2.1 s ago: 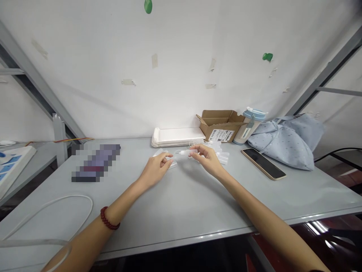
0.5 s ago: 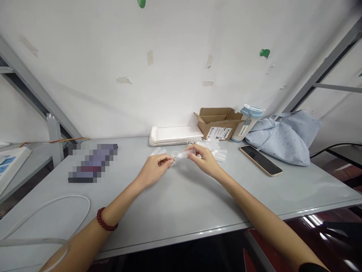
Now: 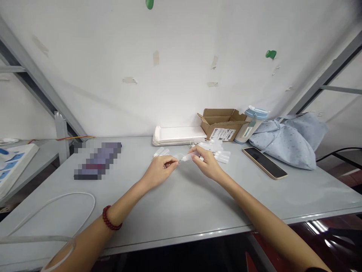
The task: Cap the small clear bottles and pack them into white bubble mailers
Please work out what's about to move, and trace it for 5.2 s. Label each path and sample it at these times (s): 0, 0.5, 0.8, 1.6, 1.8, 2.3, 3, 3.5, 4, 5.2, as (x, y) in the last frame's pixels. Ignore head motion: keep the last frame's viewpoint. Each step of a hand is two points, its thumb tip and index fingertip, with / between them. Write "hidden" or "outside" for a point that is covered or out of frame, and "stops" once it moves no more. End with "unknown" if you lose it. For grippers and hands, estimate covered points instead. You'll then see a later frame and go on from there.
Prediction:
small clear bottle with white cap: (188, 157) (187, 159) (186, 159) (183, 157) (183, 157) (182, 160) (164, 150) (160, 147) (160, 150) hidden
small clear bottle with white cap: hidden hidden hidden hidden hidden hidden hidden hidden (202, 171) (192, 171)
left hand: (178, 162)/(180, 167) (177, 164)/(180, 168) (176, 164)/(180, 169) (176, 160)/(177, 164) (176, 160)/(176, 163) (174, 161)/(174, 167) (156, 154)/(156, 158) (155, 150)/(152, 158) unknown
right hand: (194, 156)/(189, 156) (191, 158)/(187, 158) (190, 159)/(187, 159) (189, 156)/(185, 157) (188, 156)/(184, 158) (186, 159)/(182, 159) (201, 158)/(192, 157) (198, 154)/(192, 153) (198, 154)/(197, 150) (192, 175)/(194, 172)

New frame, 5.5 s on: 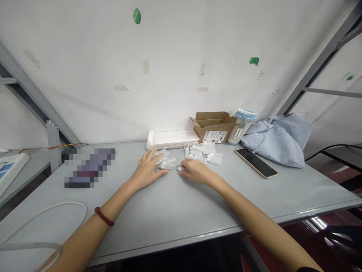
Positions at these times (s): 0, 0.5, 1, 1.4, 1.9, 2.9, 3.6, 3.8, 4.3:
small clear bottle with white cap: (183, 169) (181, 161) (180, 163) (179, 164) (178, 165) (177, 168) (171, 165) (173, 167) (151, 155)
left hand: (167, 170)/(164, 155) (168, 164)/(171, 161) (167, 164)/(167, 167) (168, 163)/(170, 165) (169, 165)/(170, 167) (171, 168)/(171, 172) (168, 168)/(167, 164) (168, 165)/(168, 171) (152, 155)/(153, 152)
right hand: (182, 172)/(183, 170) (179, 163)/(179, 161) (178, 164)/(176, 162) (178, 165)/(175, 164) (178, 167)/(174, 166) (178, 170)/(174, 170) (176, 168)/(172, 166) (175, 169)/(171, 167) (186, 159)/(185, 155)

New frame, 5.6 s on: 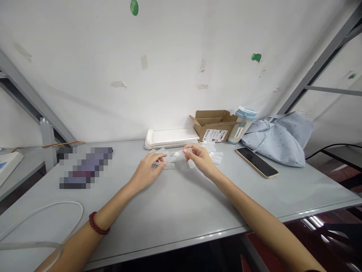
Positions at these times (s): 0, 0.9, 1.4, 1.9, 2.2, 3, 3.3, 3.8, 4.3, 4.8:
small clear bottle with white cap: (180, 154) (179, 156) (179, 157) (179, 157) (178, 158) (177, 162) (177, 162) (175, 163) (176, 159) (163, 154)
small clear bottle with white cap: (191, 162) (185, 165) (185, 165) (185, 165) (185, 166) (185, 166) (185, 167) (185, 167) (185, 167) (184, 163)
left hand: (165, 162)/(168, 157) (168, 162)/(171, 166) (168, 161)/(170, 167) (168, 162)/(171, 167) (168, 163)/(171, 167) (169, 167)/(173, 171) (169, 167)/(172, 171) (168, 166)/(170, 171) (167, 163)/(169, 165) (156, 155)/(157, 158)
right hand: (185, 150)/(183, 151) (182, 152)/(181, 155) (183, 151)/(181, 155) (181, 153)/(180, 155) (181, 154)/(180, 157) (179, 157)/(178, 160) (179, 157)/(177, 160) (177, 159)/(176, 161) (179, 157)/(177, 158) (179, 164)/(179, 152)

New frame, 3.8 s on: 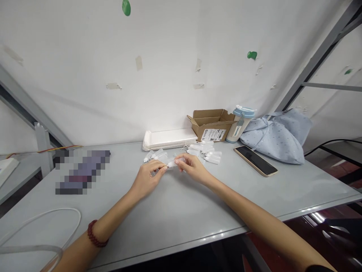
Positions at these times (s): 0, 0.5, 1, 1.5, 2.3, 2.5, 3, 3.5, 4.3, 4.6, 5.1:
small clear bottle with white cap: (174, 164) (175, 160) (162, 155) (158, 155) hidden hidden hidden hidden hidden hidden hidden
small clear bottle with white cap: (184, 168) (184, 168) (182, 164) (182, 163) (177, 155) (177, 157) (176, 158) (175, 160) (174, 164) (175, 161) (174, 165)
left hand: (167, 167)/(169, 172) (165, 165)/(167, 166) (154, 157)/(155, 159) (149, 155)/(149, 158) (162, 161)/(165, 163) (162, 159)/(164, 165) (164, 161)/(164, 169) (165, 163)/(167, 170) (167, 167)/(169, 174) (166, 166)/(169, 165) (166, 168)/(167, 176)
right hand: (176, 161)/(174, 162) (177, 158)/(175, 159) (178, 165)/(177, 153) (183, 165)/(184, 161) (181, 155)/(177, 155) (180, 156)/(176, 155) (180, 156)/(175, 156) (179, 158)/(174, 159) (176, 163)/(172, 163) (177, 161)/(174, 160) (178, 162)/(175, 166)

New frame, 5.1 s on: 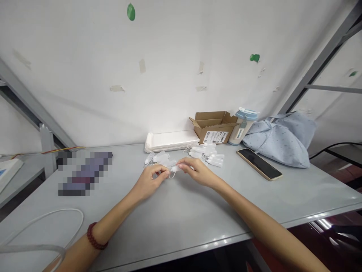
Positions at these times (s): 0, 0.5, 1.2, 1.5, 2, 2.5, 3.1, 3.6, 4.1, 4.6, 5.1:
small clear bottle with white cap: (176, 168) (157, 149) (159, 153) (159, 153) hidden hidden hidden hidden hidden hidden hidden
small clear bottle with white cap: hidden hidden hidden (196, 152) (181, 158) (181, 160) (179, 162) (177, 166) (176, 169) (177, 163) (180, 161)
left hand: (169, 171)/(169, 179) (152, 156)/(154, 159) (148, 158)/(151, 154) (149, 158)/(153, 155) (166, 164)/(168, 159) (168, 164)/(170, 172) (167, 163)/(168, 171) (167, 163)/(167, 171) (167, 166)/(167, 175) (169, 163)/(168, 171) (163, 160)/(165, 166)
right hand: (180, 164)/(177, 169) (188, 156)/(187, 147) (198, 154)/(194, 148) (199, 153)/(195, 149) (186, 154)/(183, 158) (185, 154)/(184, 163) (182, 156)/(183, 165) (179, 161)/(180, 170) (178, 163)/(180, 173) (180, 158)/(184, 169) (184, 155)/(187, 167)

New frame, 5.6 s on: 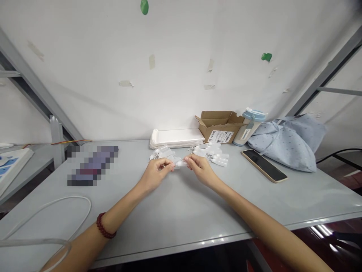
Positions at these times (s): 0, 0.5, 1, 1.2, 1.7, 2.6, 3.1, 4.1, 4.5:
small clear bottle with white cap: (182, 163) (179, 162) (161, 150) (163, 149) (163, 149) hidden hidden hidden hidden
small clear bottle with white cap: hidden hidden hidden hidden (199, 160) (187, 162) stops
left hand: (175, 164)/(173, 171) (171, 162)/(170, 169) (153, 151)/(155, 153) (153, 155)/(155, 149) (157, 157)/(158, 149) (172, 161)/(174, 165) (174, 162)/(177, 167) stops
right hand: (186, 158)/(187, 168) (183, 162)/(182, 163) (198, 155)/(199, 157) (199, 158)/(201, 161) (199, 165)/(206, 166) (188, 161)/(191, 171) (187, 160)/(190, 171) (188, 160)/(194, 171) (188, 160)/(191, 172)

